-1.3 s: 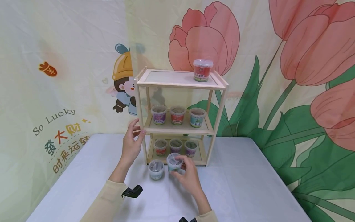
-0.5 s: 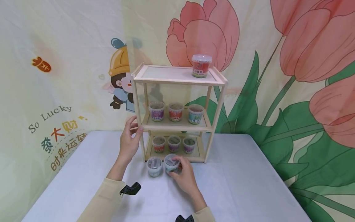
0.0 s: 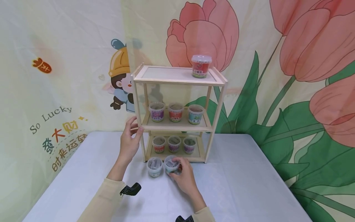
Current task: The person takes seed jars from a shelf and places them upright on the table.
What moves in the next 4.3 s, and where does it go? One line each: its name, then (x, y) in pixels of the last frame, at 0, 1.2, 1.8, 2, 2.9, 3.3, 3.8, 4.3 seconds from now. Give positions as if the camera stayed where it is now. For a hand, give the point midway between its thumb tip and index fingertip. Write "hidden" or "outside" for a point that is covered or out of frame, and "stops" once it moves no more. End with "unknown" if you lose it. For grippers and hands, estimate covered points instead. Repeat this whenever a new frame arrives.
right hand: (169, 168) (171, 170) (173, 170) (174, 168) (192, 123) (208, 90) (213, 61) (202, 56)

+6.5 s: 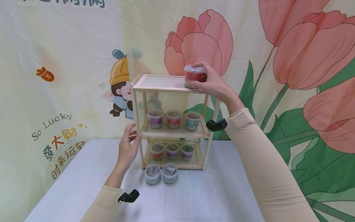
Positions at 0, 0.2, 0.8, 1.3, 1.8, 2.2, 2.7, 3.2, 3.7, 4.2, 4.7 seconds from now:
red-label seed jar: (194, 76) (194, 77) (192, 77) (192, 78) (194, 79) (194, 80) (196, 81) (197, 82) (199, 84) (198, 92) (197, 104)
right hand: (190, 74) (190, 75) (189, 77) (189, 78) (190, 80) (191, 80) (193, 82) (193, 83) (195, 84) (195, 91) (194, 105)

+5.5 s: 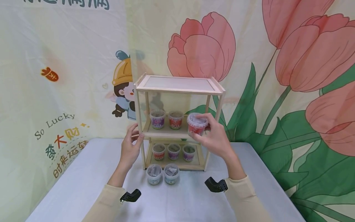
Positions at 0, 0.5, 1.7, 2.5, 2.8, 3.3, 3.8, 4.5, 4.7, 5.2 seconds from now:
red-label seed jar: (197, 125) (196, 135) (192, 158) (190, 167) (189, 168) (189, 170) (189, 170) stops
right hand: (194, 126) (191, 137) (189, 161) (186, 170) (186, 171) (185, 172) (185, 174) (184, 175) (184, 174) (190, 175)

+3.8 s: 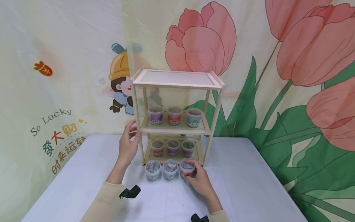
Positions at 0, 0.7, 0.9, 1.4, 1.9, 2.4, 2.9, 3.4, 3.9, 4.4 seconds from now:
right hand: (184, 170) (183, 171) (183, 171) (188, 171) (191, 165) (181, 146) (166, 125) (158, 119) (154, 115) (152, 115)

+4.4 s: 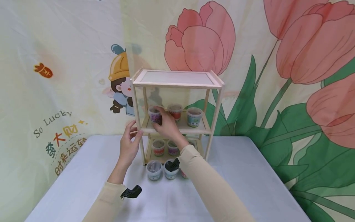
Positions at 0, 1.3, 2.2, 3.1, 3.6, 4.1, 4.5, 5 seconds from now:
purple-label seed jar: (156, 115) (155, 117) (154, 119) (155, 120) (159, 122) (162, 124) (166, 125) (174, 126)
right hand: (152, 115) (151, 117) (149, 121) (150, 122) (155, 124) (159, 126) (163, 128) (171, 129)

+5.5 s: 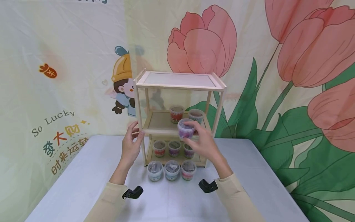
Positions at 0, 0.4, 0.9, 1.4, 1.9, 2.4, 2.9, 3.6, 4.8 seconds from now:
purple-label seed jar: (186, 129) (191, 135) (202, 144) (208, 153) (210, 161) (208, 166) (206, 169) stops
right hand: (182, 132) (188, 138) (199, 148) (205, 156) (206, 163) (206, 169) (204, 172) (204, 173) (209, 167)

